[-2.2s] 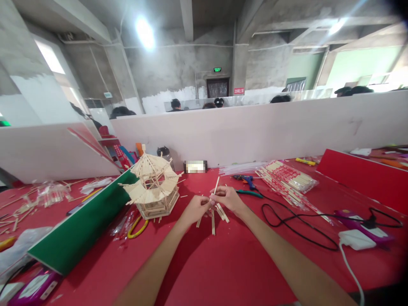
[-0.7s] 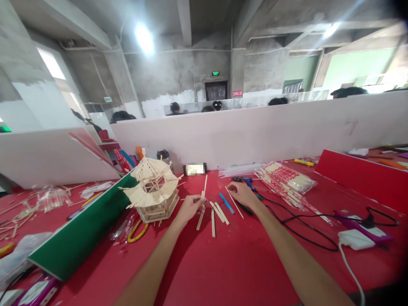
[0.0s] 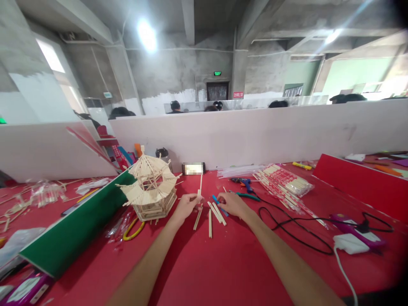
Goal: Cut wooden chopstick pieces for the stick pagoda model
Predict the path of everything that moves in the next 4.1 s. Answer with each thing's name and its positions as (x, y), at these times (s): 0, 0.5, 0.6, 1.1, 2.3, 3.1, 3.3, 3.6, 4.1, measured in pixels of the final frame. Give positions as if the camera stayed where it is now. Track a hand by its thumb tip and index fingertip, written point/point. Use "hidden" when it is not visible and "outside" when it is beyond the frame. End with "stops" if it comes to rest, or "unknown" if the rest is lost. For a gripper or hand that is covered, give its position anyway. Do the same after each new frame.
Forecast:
green-handled cutting pliers: (245, 196) (239, 202) (239, 201) (247, 198) stops
wooden chopstick: (201, 187) (201, 187) (201, 187) (206, 187) (217, 186) stops
left hand: (203, 197)/(204, 200) (204, 196)/(204, 200) (204, 197)/(205, 200) (209, 199)/(210, 204) (190, 202)/(190, 203) (191, 205)/(189, 208) (190, 205)/(189, 207) (188, 206)/(189, 206) (197, 198)/(199, 196)
right hand: (220, 205)/(218, 203) (235, 191)/(236, 185) (234, 197)/(236, 188) (226, 196)/(225, 191) (217, 191)/(218, 192) stops

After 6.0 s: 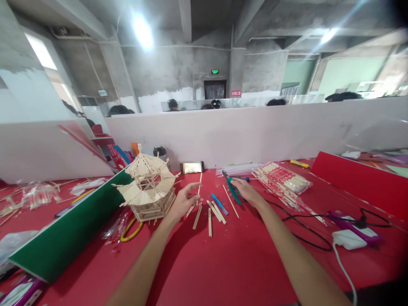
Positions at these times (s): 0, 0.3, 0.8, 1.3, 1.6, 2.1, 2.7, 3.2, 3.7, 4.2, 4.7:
green-handled cutting pliers: (232, 188) (220, 199) (219, 203) stops
wooden chopstick: (200, 188) (201, 188) (203, 190) (206, 191) stops
left hand: (202, 196)/(202, 185) (202, 196)/(203, 184) (205, 199)/(206, 187) stops
right hand: (230, 181)/(226, 184) (218, 197)/(214, 195) (217, 202)/(212, 201) unknown

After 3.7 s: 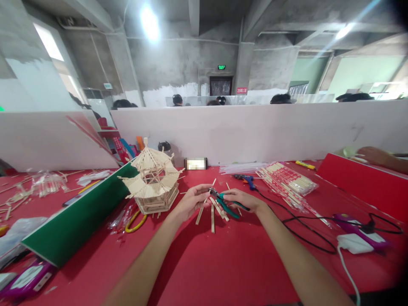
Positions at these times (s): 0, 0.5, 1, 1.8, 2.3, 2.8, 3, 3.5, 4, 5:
green-handled cutting pliers: (225, 202) (225, 202) (225, 202) (225, 201) (224, 200) (225, 201) (224, 200) (224, 201) (222, 198) (216, 196)
left hand: (211, 196)/(212, 187) (211, 195)/(212, 186) (210, 195)/(212, 186) (211, 196)/(212, 186) (212, 197)/(213, 186) (212, 197)/(213, 186) (212, 196)/(213, 186) (212, 197)/(213, 186) (210, 196)/(213, 185) (205, 188)/(209, 182)
right hand: (224, 198)/(218, 200) (224, 198)/(219, 199) (224, 198)/(218, 199) (223, 198)/(218, 199) (224, 198)/(218, 200) (224, 198)/(218, 199) (224, 197)/(217, 198) (223, 198)/(217, 199) (221, 199)/(214, 193) (214, 198)/(212, 194)

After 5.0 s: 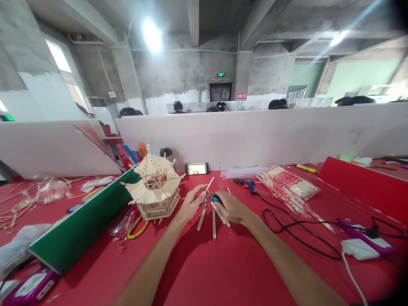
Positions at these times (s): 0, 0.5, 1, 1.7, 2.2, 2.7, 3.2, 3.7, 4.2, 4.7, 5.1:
green-handled cutting pliers: (217, 201) (215, 200) (213, 202) (213, 201) (214, 199) (216, 198) (217, 198) (217, 199) (217, 196) (241, 194) (248, 196)
wooden chopstick: (208, 188) (205, 188) (204, 188) (203, 187) (205, 187) (205, 187) (205, 186) (204, 187) (201, 184) (195, 185) (199, 185)
left hand: (206, 193)/(210, 187) (205, 190)/(208, 197) (204, 190)/(206, 197) (204, 189)/(206, 197) (204, 190)/(207, 196) (205, 191)/(208, 197) (205, 189)/(208, 197) (205, 190)/(207, 197) (203, 186)/(204, 194) (197, 187)/(198, 191) (202, 188)/(202, 194)
right hand: (215, 203)/(213, 198) (207, 204)/(209, 197) (207, 205)/(210, 201) (207, 205)/(209, 197) (208, 204)/(208, 195) (209, 204)/(212, 198) (209, 204)/(212, 199) (209, 204)/(213, 200) (212, 201)/(217, 198) (235, 195)/(242, 192) (221, 196)/(221, 191)

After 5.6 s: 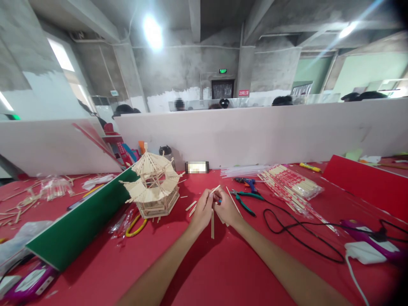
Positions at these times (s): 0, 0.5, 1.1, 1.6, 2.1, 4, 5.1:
wooden chopstick: (214, 190) (216, 190) (214, 189) (199, 199) hidden (191, 206) (191, 206)
left hand: (213, 194)/(217, 200) (212, 195)/(219, 193) (210, 193)/(214, 196) (192, 204)/(192, 207) (195, 214)/(194, 213) (189, 219)/(189, 218) (184, 202)/(186, 203)
right hand: (212, 199)/(211, 196) (211, 197)/(211, 190) (210, 196)/(210, 192) (212, 183)/(212, 183) (176, 187)/(174, 184) (177, 179)/(172, 179) (219, 182)/(211, 184)

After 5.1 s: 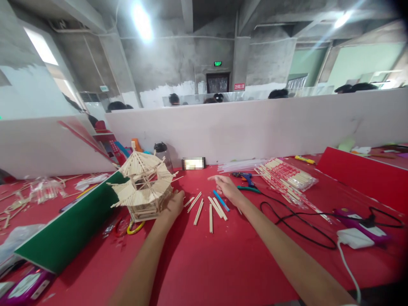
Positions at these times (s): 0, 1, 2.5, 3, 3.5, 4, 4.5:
wooden chopstick: (189, 202) (190, 201) (208, 194) (210, 193) (213, 191) stops
short wooden chopstick piece: (194, 201) (194, 201) (209, 195) (211, 194) (216, 191) stops
left hand: (181, 199)/(183, 200) (191, 204)/(186, 206) (210, 196)/(207, 196) (210, 196)/(210, 195) (209, 200)/(215, 190) (210, 199)/(213, 193) (209, 196)/(211, 193)
right hand: (215, 177)/(208, 179) (219, 188)/(218, 190) (210, 192)/(209, 192) (211, 192)/(211, 191) (215, 188)/(216, 186) (215, 189)/(215, 186) (212, 189)/(212, 188)

